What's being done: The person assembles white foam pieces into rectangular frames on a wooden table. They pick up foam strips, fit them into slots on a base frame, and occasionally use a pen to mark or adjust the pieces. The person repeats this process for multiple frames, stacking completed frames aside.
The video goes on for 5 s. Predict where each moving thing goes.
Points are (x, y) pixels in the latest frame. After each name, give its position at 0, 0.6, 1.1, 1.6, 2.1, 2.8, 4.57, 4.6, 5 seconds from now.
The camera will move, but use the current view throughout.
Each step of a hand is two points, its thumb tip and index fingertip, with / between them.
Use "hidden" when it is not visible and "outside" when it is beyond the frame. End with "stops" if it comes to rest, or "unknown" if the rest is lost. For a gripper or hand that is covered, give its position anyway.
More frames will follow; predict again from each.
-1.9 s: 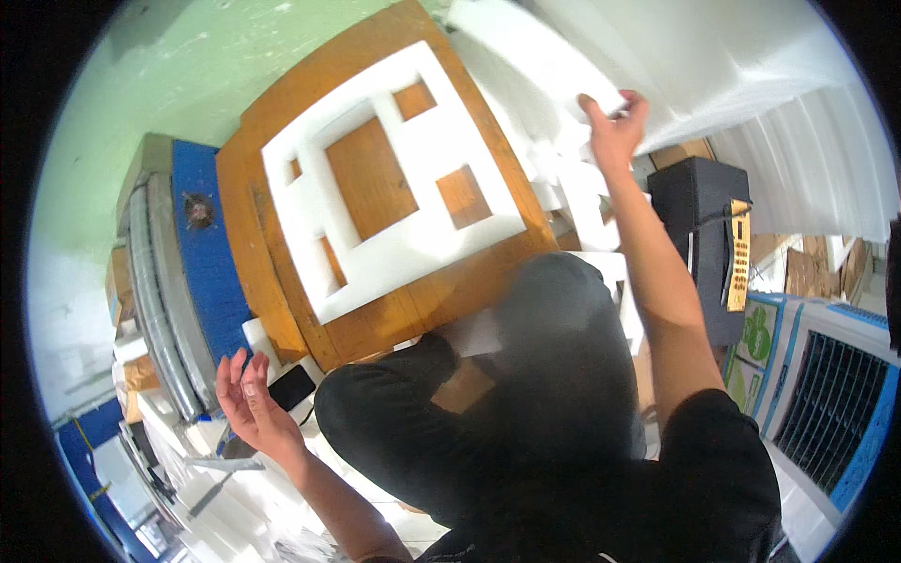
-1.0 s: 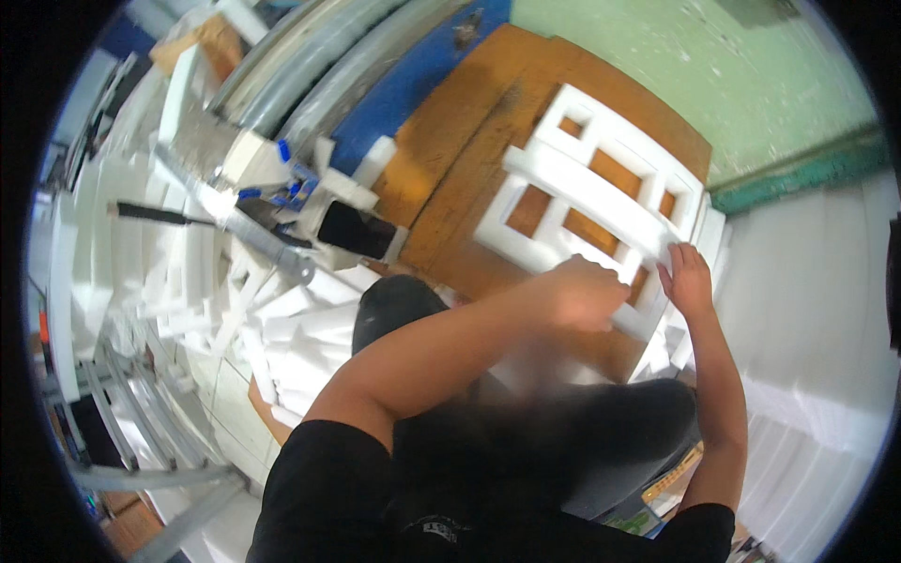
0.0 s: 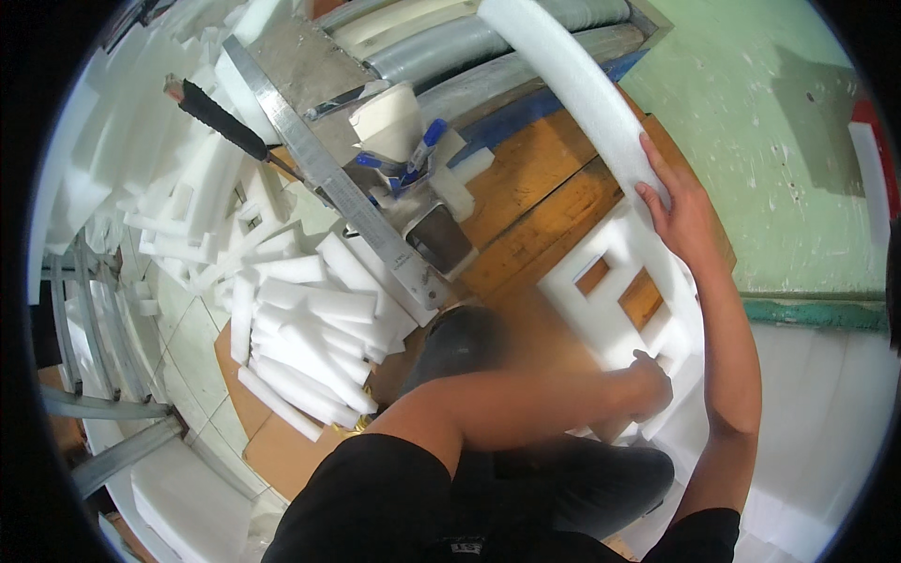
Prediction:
white foam frame with cutouts: (641, 303) (641, 296) (620, 295) (620, 291) (636, 307) (636, 306) (649, 310) stops
long white foam strip: (584, 91) (535, 38) (561, 26) (582, 17) (622, 92) (711, 165) (612, 336) stops
left hand: (629, 418)/(644, 400) (632, 419)/(649, 399) (655, 421)/(670, 401) (644, 411)/(651, 396) (616, 431)/(624, 416) (600, 343)/(612, 317) (597, 277)/(574, 245) stops
right hand: (643, 187)/(643, 134) (551, 56)/(553, 16) outside (600, 12)/(580, 9) (680, 186)/(685, 147) (753, 282)/(725, 248) (655, 398)/(660, 371) stops

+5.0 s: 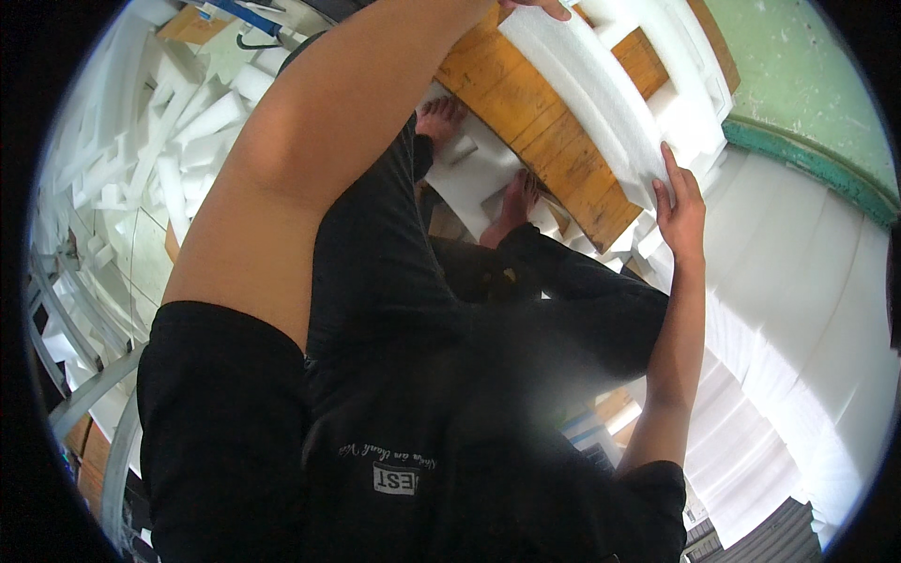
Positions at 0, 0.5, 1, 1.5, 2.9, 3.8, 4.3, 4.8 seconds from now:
long white foam strip: (594, 96) (593, 97) (602, 110) (611, 126) (593, 99) (603, 133) hidden hidden
left hand: (564, 20)/outside (552, 19)/outside (549, 28)/(521, 0) (552, 39)/(527, 10) (567, 20)/outside (585, 51)/(578, 34) (584, 53)/(587, 29) (622, 108)/(617, 30)
right hand: (660, 182)/(664, 144) (654, 180)/(652, 143) (648, 177)/(644, 143) (646, 175)/(645, 141) (650, 195)/(661, 170) (646, 193)/(670, 167) unknown

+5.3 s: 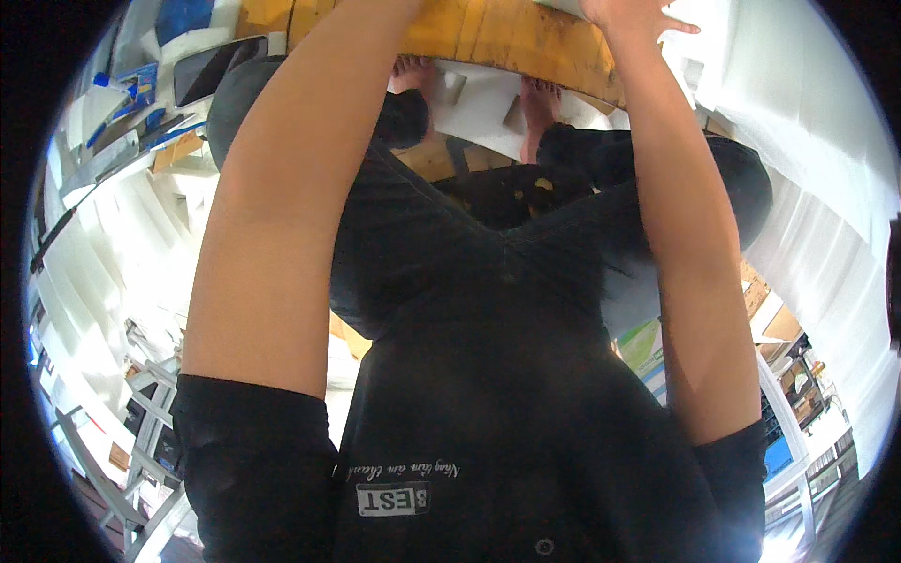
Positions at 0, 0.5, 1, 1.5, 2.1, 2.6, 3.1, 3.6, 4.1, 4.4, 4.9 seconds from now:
right hand: outside outside outside outside outside outside outside outside (628, 19)/outside (626, 17)/outside outside

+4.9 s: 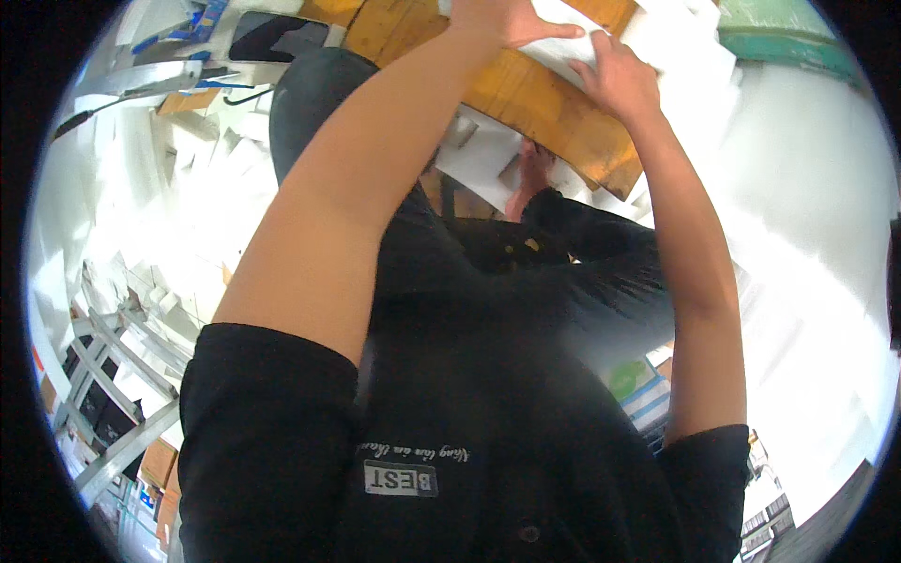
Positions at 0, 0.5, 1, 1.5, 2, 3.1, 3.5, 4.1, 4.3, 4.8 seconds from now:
white foam frame with cutouts: (619, 28) (619, 28) (619, 28) outside outside (609, 1) (594, 23) (588, 26) (583, 18) (590, 16)
long white foam strip: (552, 48) (548, 46) (585, 63) (556, 65) (540, 63) outside outside outside hidden hidden
long white foam strip: (664, 8) (664, 8) outside (814, 97) (858, 136) hidden hidden hidden hidden hidden
left hand: (578, 36)/outside (573, 39)/outside (559, 36)/outside (678, 55)/(629, 32) (668, 9)/outside (540, 21)/outside (546, 53)/(558, 19) (610, 81)/(617, 68) (601, 73)/(607, 64) (620, 74)/(627, 72)
right hand: (574, 60)/(596, 43) (572, 63)/(590, 36) (683, 49)/(704, 23) (790, 100)/(764, 94) (799, 129)/(781, 117) (776, 121)/(792, 103) (714, 59)/(748, 30) unknown

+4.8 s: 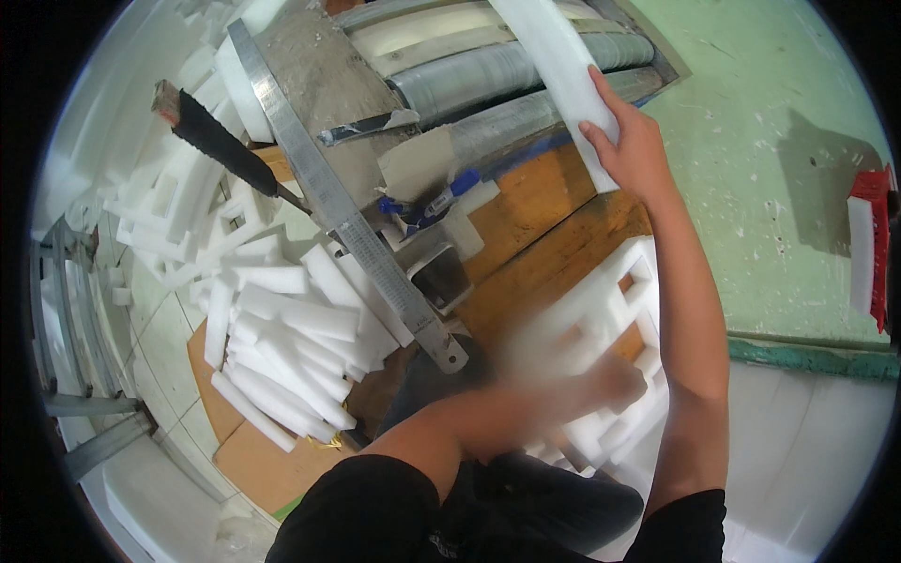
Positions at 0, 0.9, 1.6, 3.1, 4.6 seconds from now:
long white foam strip: hidden hidden (681, 302) (687, 351) (687, 351)
long white foam strip: (563, 63) (545, 26) (621, 130) (594, 383) (589, 379)
left hand: (618, 392)/(622, 391) (613, 412)/(625, 395) (584, 411)/(597, 396) (596, 317)/(573, 283) (582, 301)/(585, 273)
right hand: (586, 123)/(591, 67) outside (672, 215)/(675, 163) (625, 437)/(639, 417) (616, 435)/(620, 413)

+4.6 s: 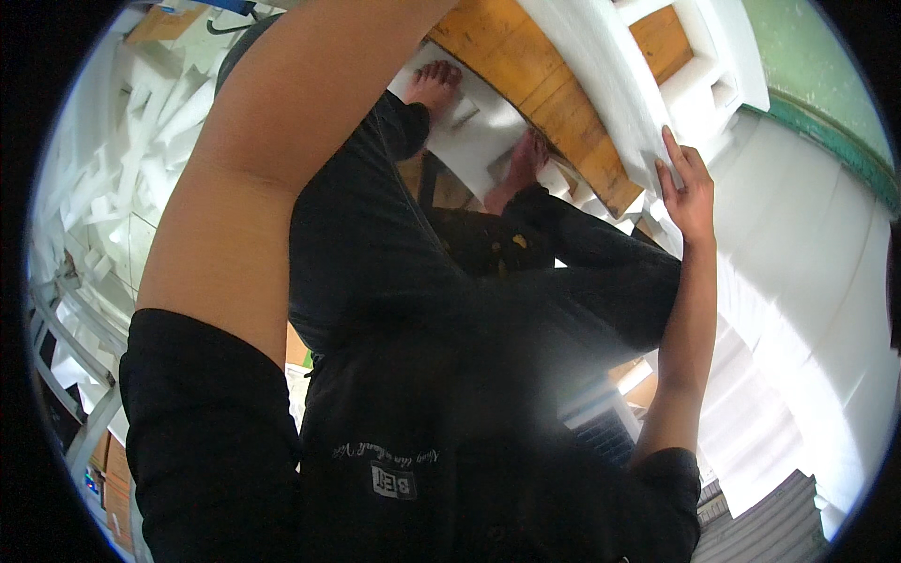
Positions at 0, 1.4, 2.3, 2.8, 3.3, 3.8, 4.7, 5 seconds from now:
long white foam strip: (605, 68) (628, 127) (633, 138) (615, 111) (624, 134) (619, 119) (609, 91) (610, 89)
right hand: (661, 164)/(663, 126) (652, 162)/(660, 128) (649, 170)/(671, 161) (642, 163)/(675, 148) unknown

